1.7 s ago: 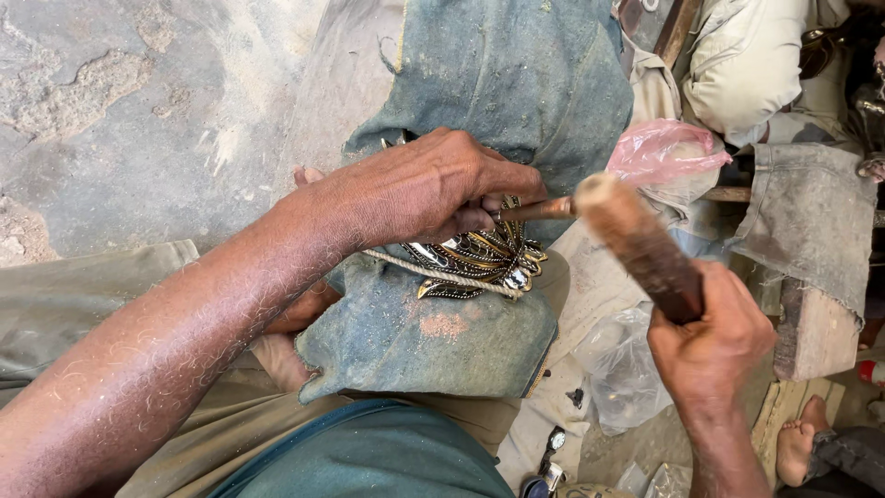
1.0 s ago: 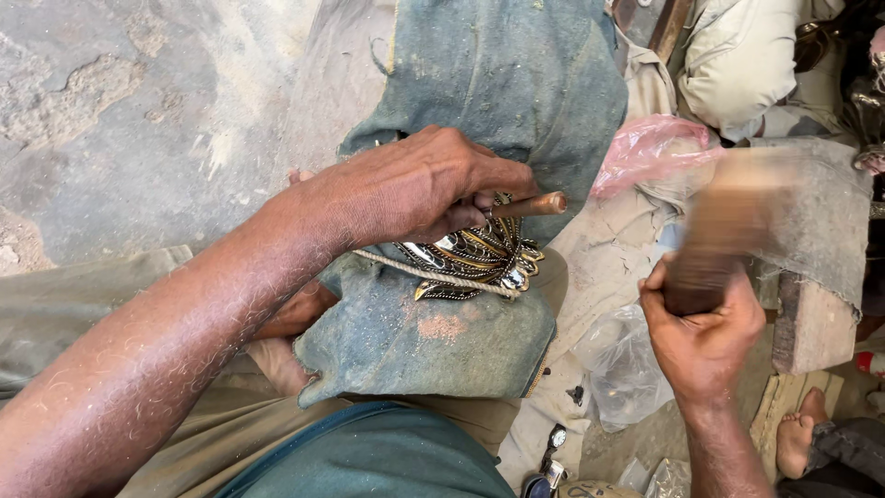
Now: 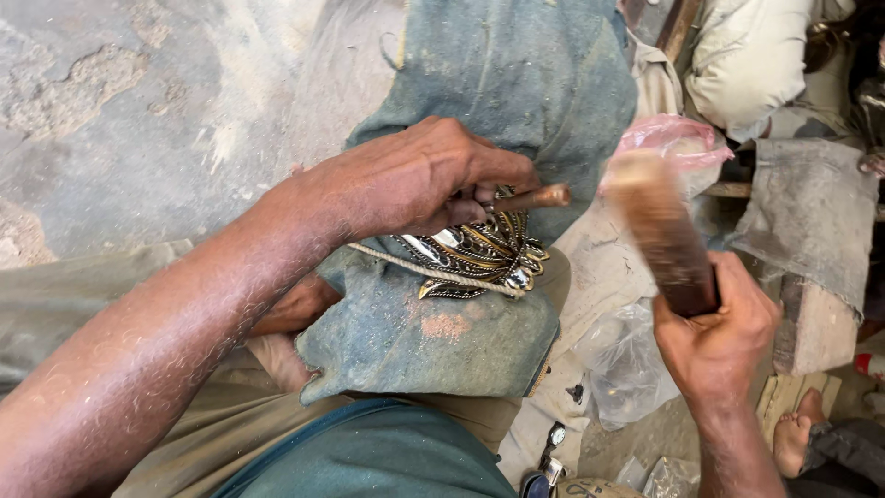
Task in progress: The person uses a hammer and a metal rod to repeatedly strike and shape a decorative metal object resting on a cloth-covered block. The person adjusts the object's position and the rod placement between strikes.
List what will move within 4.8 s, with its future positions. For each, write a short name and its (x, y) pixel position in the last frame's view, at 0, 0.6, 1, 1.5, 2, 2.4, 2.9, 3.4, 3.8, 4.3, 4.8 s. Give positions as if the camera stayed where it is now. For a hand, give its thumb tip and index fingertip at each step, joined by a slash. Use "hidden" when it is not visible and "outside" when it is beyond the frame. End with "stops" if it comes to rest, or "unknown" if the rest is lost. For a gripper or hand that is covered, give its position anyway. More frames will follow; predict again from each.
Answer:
wooden bat-shaped mallet: (666, 242) (792, 312) (743, 382) (699, 375) (723, 301) (716, 132) (612, 166) (605, 143) (603, 157) (587, 152) (616, 125)
short metal rod punch: (531, 199) (533, 198) (431, 84) (383, 157) (459, 151) (461, 161) (456, 164) (444, 167) (442, 170) (430, 165) (421, 142)
left hand: (478, 221)/(511, 190) (481, 213)/(514, 188) (431, 143)/(452, 80) (390, 194)/(386, 179) (445, 201)/(478, 125) (444, 206)/(477, 132) (444, 207)/(472, 140) (436, 207)/(456, 150) (437, 203)/(457, 144) (428, 197)/(441, 141) (427, 192)/(434, 114)
right hand: (667, 286)/(683, 272) (695, 275)/(731, 272) (652, 362)/(716, 347) (523, 327)/(565, 318) (626, 305)/(677, 261) (685, 236)/(701, 193) (684, 219)/(683, 180) (663, 218)/(668, 160) (685, 216)/(687, 161) (704, 220)/(698, 168) (691, 210)/(702, 139)

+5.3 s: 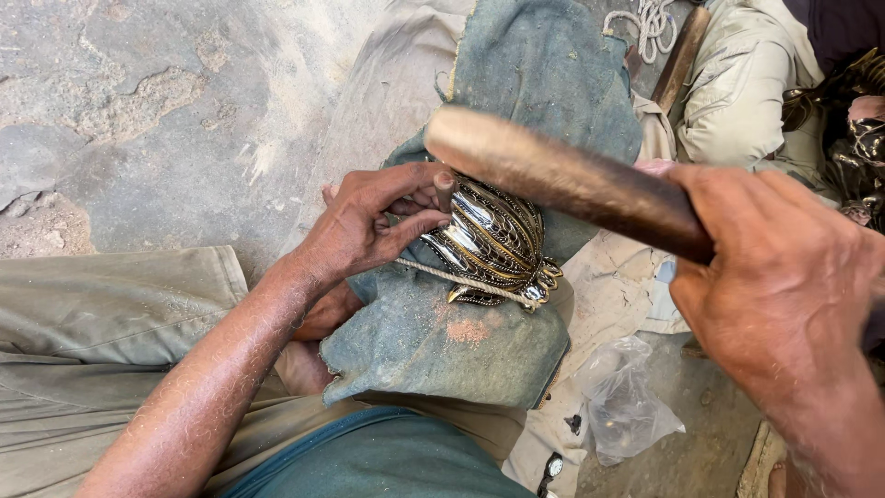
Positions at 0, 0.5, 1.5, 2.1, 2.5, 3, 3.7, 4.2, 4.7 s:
wooden bat-shaped mallet: (588, 187) (585, 181) (594, 193) (599, 186) (653, 128) (593, 190) (587, 171) (654, 144) (592, 198)
short metal rod punch: (444, 194) (442, 193) (451, 180) stops
left hand: (445, 221)/(456, 168) (445, 219)/(457, 166) (443, 214)/(460, 161) (443, 209)/(465, 160) (445, 206)/(468, 155) (441, 207)/(463, 159) (436, 202)/(462, 155) stops
right hand: (686, 225)/(680, 171) (667, 231)/(663, 164) (678, 244)/(672, 185) (665, 225)/(658, 177) (681, 229)/(687, 190) (673, 237)/(666, 189) (650, 228)/(647, 169) (666, 226)/(671, 182) (667, 228)/(663, 201)

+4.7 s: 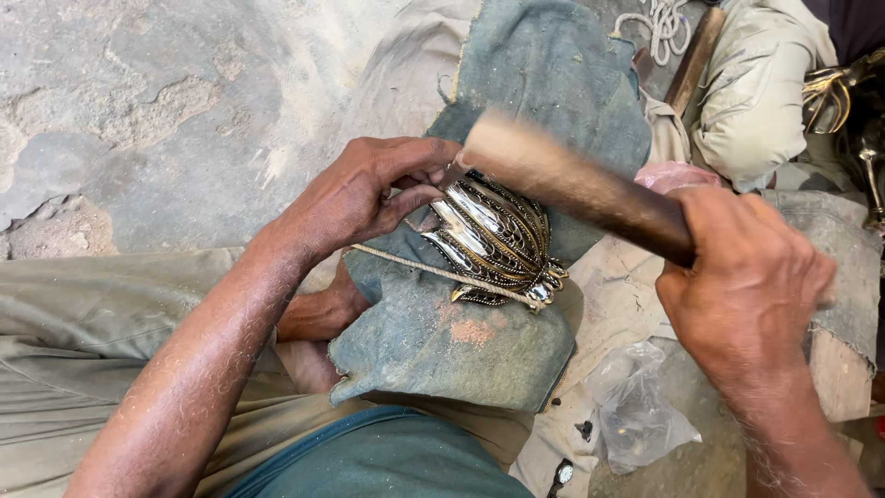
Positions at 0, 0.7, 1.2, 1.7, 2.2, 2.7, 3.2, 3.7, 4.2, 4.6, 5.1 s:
wooden bat-shaped mallet: (595, 194) (588, 179) (629, 151) (588, 190) (586, 175) (621, 166) (587, 190) (550, 361) (542, 470) stops
short metal rod punch: (454, 172) (449, 164) (445, 166) (445, 166) (435, 163) (450, 170) (424, 195) (318, 140) (350, 150) (370, 231) (381, 279)
ornate brass lotus-shaped piece: (489, 237) (489, 237) (489, 237) (489, 237) (489, 237) (489, 237) (489, 237) (489, 237) (489, 237) (522, 273) (540, 281)
thin rope loop: (447, 275) (447, 275) (447, 275) (447, 275) (447, 275) (447, 275) (447, 275) (447, 275) (447, 275) (447, 275) (499, 311)
left hand: (442, 198)/(468, 157) (436, 196)/(465, 150) (437, 193)/(465, 147) (435, 194)/(460, 149) (434, 186)/(454, 150) (446, 213)/(464, 146) (432, 216)/(432, 182) (355, 179)/(336, 137) (366, 167)/(352, 155) (397, 250)/(368, 249) (403, 290)/(372, 289)
right hand: (672, 223)/(667, 195) (654, 232)/(659, 192) (662, 227)/(666, 175) (667, 226)/(667, 199) (657, 225)/(661, 188) (648, 223)/(674, 180) (655, 244)/(659, 204) (528, 374)/(543, 340) (538, 325)/(557, 295) (535, 312)/(553, 272) (539, 311)/(549, 290)

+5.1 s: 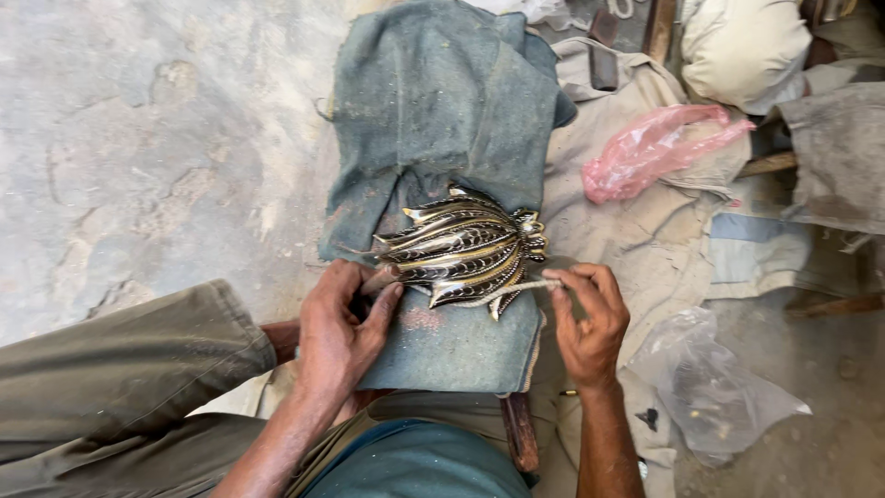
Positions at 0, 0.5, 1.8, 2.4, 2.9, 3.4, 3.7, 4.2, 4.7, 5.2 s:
wooden bat-shaped mallet: (520, 432) (520, 432) (553, 370) (679, 302) (589, 253) (622, 236) (547, 246) (563, 243) (604, 236) (574, 242)
short metal rod punch: (376, 281) (458, 388) (404, 178) (457, 207) (450, 218) (448, 227) stops
thin rope loop: (498, 292) (493, 350) (449, 279) stops
left hand: (397, 287)/(371, 291) (461, 381)/(472, 343) (412, 224)/(411, 200) (438, 248)/(463, 198) (434, 248)/(469, 201) (427, 247)/(458, 217) (428, 247)/(451, 215) (426, 246)/(452, 212) (423, 250)/(452, 213) (416, 247)/(454, 215)
right hand: (555, 289)/(556, 264) (492, 357)/(504, 350) (568, 338)/(563, 316) (614, 342)/(659, 284) (589, 309)/(601, 279) (590, 290)/(603, 263) (588, 291)/(602, 253) (585, 295)/(596, 259) (579, 287)/(594, 254) (587, 292)/(600, 267)

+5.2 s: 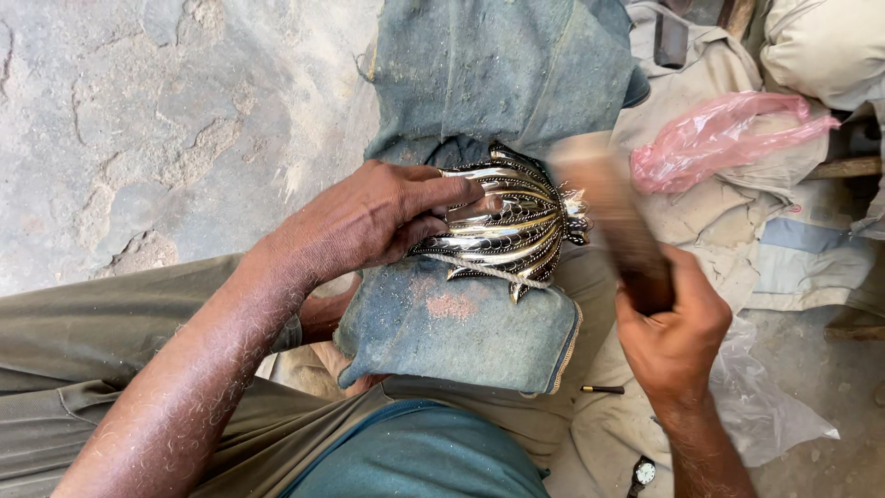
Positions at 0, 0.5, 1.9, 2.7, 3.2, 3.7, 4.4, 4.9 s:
wooden bat-shaped mallet: (622, 232) (633, 306) (550, 436) (550, 436) (550, 436) (550, 436) (550, 436) (562, 437)
short metal rod punch: (474, 208) (432, 175) (417, 208) (417, 224) (449, 356) (427, 371) (354, 213) (369, 205)
ornate brass lotus-shaped piece: (503, 223) (503, 223) (499, 238) (496, 253) (496, 246) (506, 251) (508, 252) (515, 251)
thin rope loop: (484, 270) (484, 270) (484, 270) (484, 270) (477, 325) (481, 345) (459, 309) (459, 309)
left hand: (444, 225)/(489, 192) (430, 216)/(449, 168) (435, 213)/(426, 187) (415, 232)/(417, 192) (440, 331)/(465, 287) (445, 364)/(430, 317) (372, 235)/(375, 219) (374, 245)/(372, 218)
right hand: (627, 287)/(646, 261) (580, 342)/(604, 321) (591, 82)/(606, 53) (651, 209)/(654, 185) (593, 271)/(613, 253) (586, 270)/(593, 264) (587, 271)/(591, 266) (535, 376)/(557, 327)

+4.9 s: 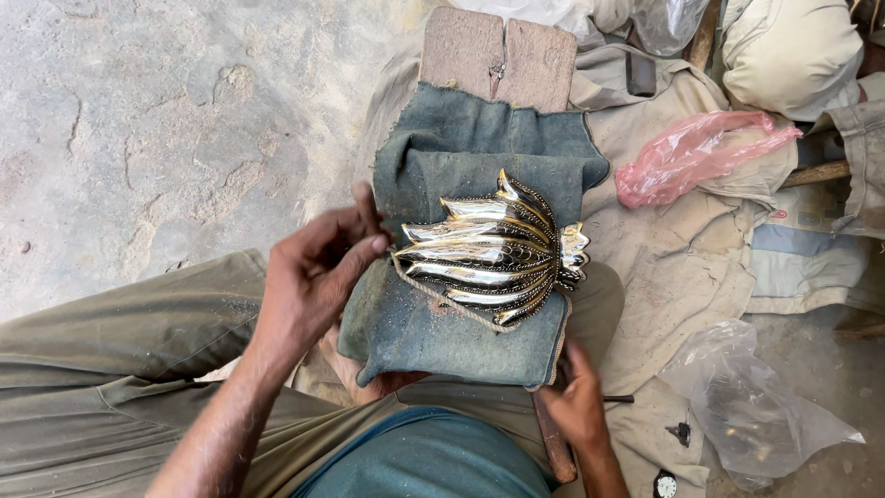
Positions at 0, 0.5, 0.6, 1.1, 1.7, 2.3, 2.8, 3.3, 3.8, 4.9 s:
wooden bat-shaped mallet: (556, 429) (653, 338) (633, 336) (675, 305) (640, 305) (605, 316) (643, 302) (641, 279) (623, 275) (585, 275)
short metal rod punch: (369, 214) (448, 184) (459, 205) (482, 218) (487, 240) (481, 242) (490, 241) (485, 240) (486, 231) (483, 221)
left hand: (374, 250)/(372, 227) (438, 232)/(438, 209) (447, 244)/(455, 209) (456, 245)/(477, 216) (467, 254)/(505, 228) (461, 257)/(498, 228) (452, 260)/(497, 226) (451, 257)/(494, 224) (443, 252)/(491, 221) (442, 249)/(490, 212)
right hand: (530, 381)/(547, 332) (616, 383)/(636, 324) (599, 377)/(619, 327) (600, 396)/(645, 335) (580, 378)/(613, 351) (586, 381)/(612, 358) (590, 366)/(614, 354) (607, 349)/(632, 325) (593, 355)/(617, 336) (595, 356)/(624, 340)

